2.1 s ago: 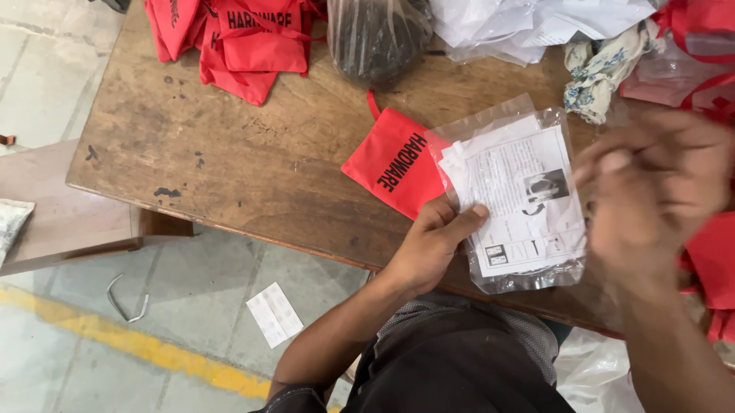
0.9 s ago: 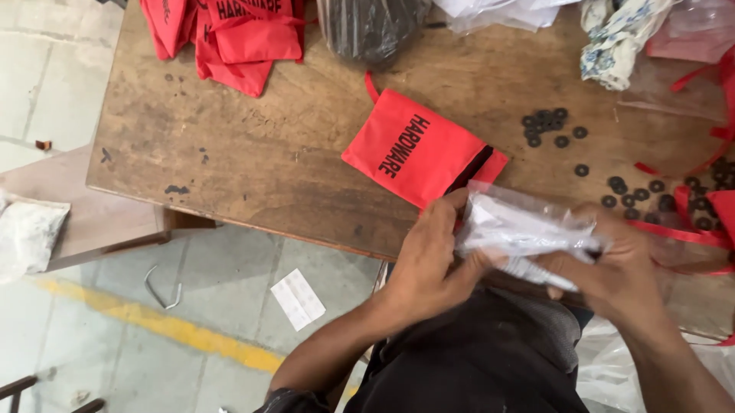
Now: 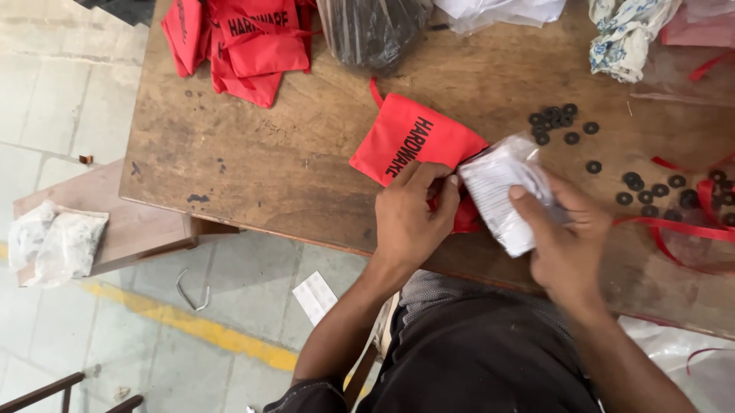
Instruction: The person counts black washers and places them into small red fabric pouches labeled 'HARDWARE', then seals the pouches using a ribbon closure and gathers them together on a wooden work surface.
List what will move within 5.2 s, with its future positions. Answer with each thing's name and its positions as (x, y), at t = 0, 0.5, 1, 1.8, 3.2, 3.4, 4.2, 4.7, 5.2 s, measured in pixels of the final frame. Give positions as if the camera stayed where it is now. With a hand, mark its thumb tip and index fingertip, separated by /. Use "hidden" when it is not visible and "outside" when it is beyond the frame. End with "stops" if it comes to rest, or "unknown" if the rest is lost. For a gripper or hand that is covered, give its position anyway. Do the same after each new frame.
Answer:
clear plastic packet with instruction sheet: (508, 195) (475, 204) (466, 191) hidden hidden hidden hidden hidden hidden
red HARDWARE pouch: (419, 155) (416, 156) (411, 148) (427, 155) (394, 144) (395, 144) (401, 143) (393, 156) (390, 163)
left hand: (453, 177)/(448, 173) (444, 173)/(438, 170) (449, 179)/(445, 168) (457, 190)/(452, 176) (434, 183)/(419, 120) (427, 182)/(419, 121) (424, 226)/(401, 178) (401, 242)/(402, 235) (407, 243)/(404, 233)
right hand: (518, 195)/(526, 168) (485, 203)/(477, 169) (460, 174)/(452, 155) (469, 198)/(476, 172) (452, 172)/(446, 153) (463, 167)/(453, 148) (449, 199)/(436, 180) (424, 226)/(400, 204) (434, 221)/(413, 210)

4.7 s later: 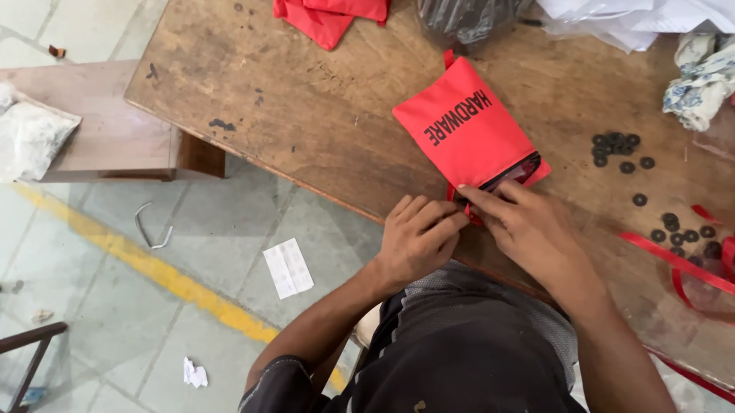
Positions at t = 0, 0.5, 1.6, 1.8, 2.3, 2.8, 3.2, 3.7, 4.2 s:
red HARDWARE pouch: (469, 133) (458, 140) (461, 152) (459, 148) outside hidden hidden hidden hidden
left hand: (455, 225)/(466, 217) (460, 227)/(464, 216) (458, 230)/(450, 229) (459, 231)/(457, 218) (491, 286)/(488, 275) (517, 280)/(520, 274) (526, 267)/(529, 261) (525, 257)/(526, 250) (512, 176)/(528, 173)
right hand: (484, 214)/(465, 185) (488, 211)/(470, 195) (548, 161)/(548, 146) (513, 207)/(502, 148) outside outside outside (688, 173)/(694, 148) (618, 191)/(616, 170)

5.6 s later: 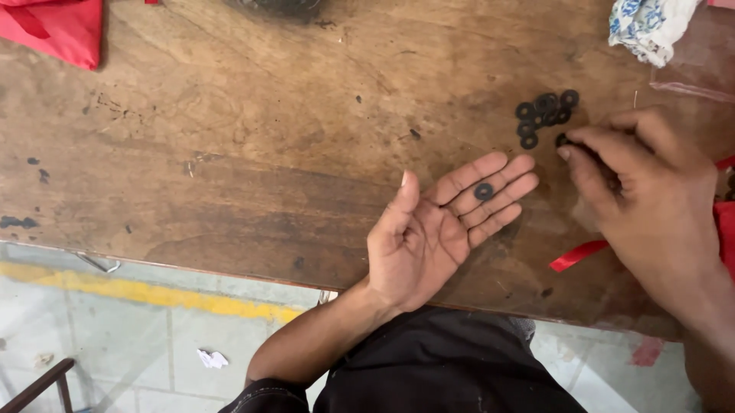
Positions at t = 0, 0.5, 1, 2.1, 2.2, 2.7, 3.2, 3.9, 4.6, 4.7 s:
black washer: (483, 192) (483, 188) (482, 185) (478, 179) (477, 180) (477, 183) (475, 181) (474, 180) (478, 185) (478, 186)
black washer: (563, 141) (537, 178) (493, 200) (652, 161) hidden hidden hidden hidden hidden hidden
black washer: (568, 99) (568, 99) (568, 99) (568, 99) (568, 99) (568, 99) (568, 99) (582, 99) (504, 166) (505, 167)
black washer: (562, 116) (562, 116) (562, 116) (562, 116) (562, 116) (573, 132) (494, 196) (494, 194) (496, 199) (497, 201)
left hand: (406, 167)/(506, 157) (400, 167)/(498, 152) (395, 166)/(494, 151) (396, 169)/(493, 146) (395, 169)/(493, 147) (392, 170)/(490, 150) (388, 168)/(486, 146) (390, 168)/(490, 146) (393, 167)/(493, 152) (393, 166)/(495, 152)
right hand: (572, 152)/(579, 131) (548, 189)/(552, 172) (569, 189)/(567, 169) (661, 170)/(663, 150) (645, 160)/(643, 133) (576, 138)/(583, 120) (547, 230)/(533, 202) (584, 109)/(593, 87) (517, 166)/(524, 154) (545, 156)/(547, 151)

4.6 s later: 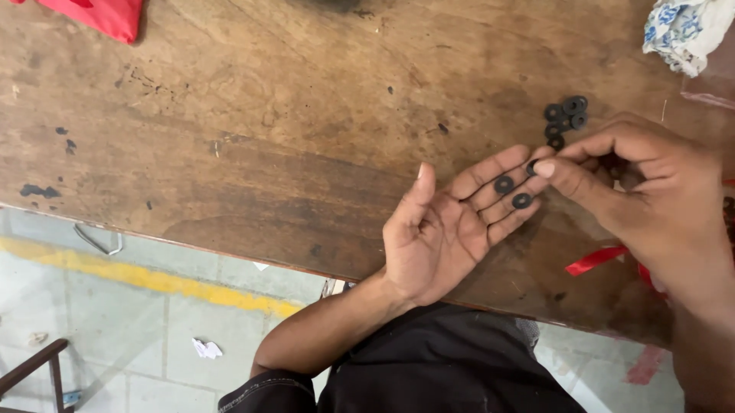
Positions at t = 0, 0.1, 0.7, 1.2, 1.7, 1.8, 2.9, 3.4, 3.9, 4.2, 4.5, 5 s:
black washer: (504, 185) (504, 186) (492, 177) (495, 177) (491, 175) (491, 175) (488, 176) (498, 176) (494, 180) (490, 185) (494, 183) (487, 182)
black washer: (534, 168) (537, 168) (524, 156) (525, 156) (522, 155) (521, 156) (519, 156) (531, 156) (527, 160) (521, 164) (522, 161) (514, 161)
black washer: (579, 120) (579, 120) (582, 121) (542, 180) (531, 181) (531, 182) (527, 181) (537, 182) (532, 186) (528, 189) (530, 186) (523, 186)
black washer: hidden hidden hidden (580, 108) (580, 108) (580, 108) (580, 108) (580, 108) (580, 108) (598, 123) (491, 232) (484, 215)
left hand: (422, 160)/(523, 152) (422, 159)/(526, 152) (407, 166)/(507, 141) (407, 163)/(509, 141) (405, 159)/(509, 142) (405, 159)/(509, 143) (405, 170)/(503, 143) (408, 169)/(510, 142) (408, 171)/(507, 146) stops
right hand: (549, 169)/(557, 157) (579, 160)/(579, 156) (586, 136)/(593, 106) (563, 194)/(562, 176) (551, 194)/(553, 173) (565, 192)/(568, 171) (633, 128)/(636, 114) (676, 166)/(662, 134) (627, 154)/(626, 122) (608, 135)/(610, 117) (513, 242)/(513, 219) (619, 195)/(624, 182)

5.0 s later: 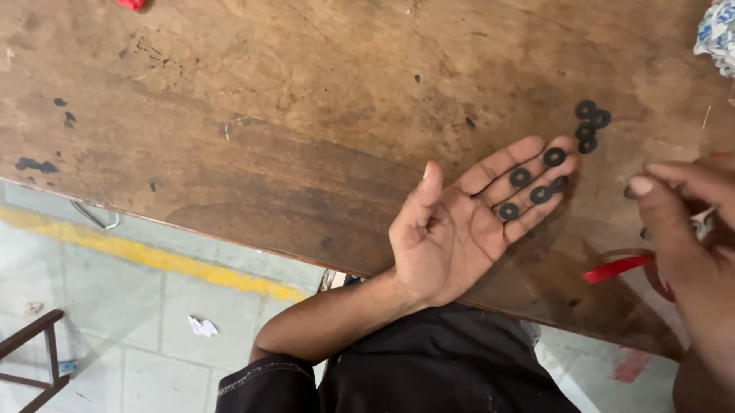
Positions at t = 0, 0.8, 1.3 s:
black washer: (601, 118) (601, 118) (632, 110)
right hand: (647, 199)/(654, 186) (633, 147)/(636, 118) (642, 125)/(640, 108)

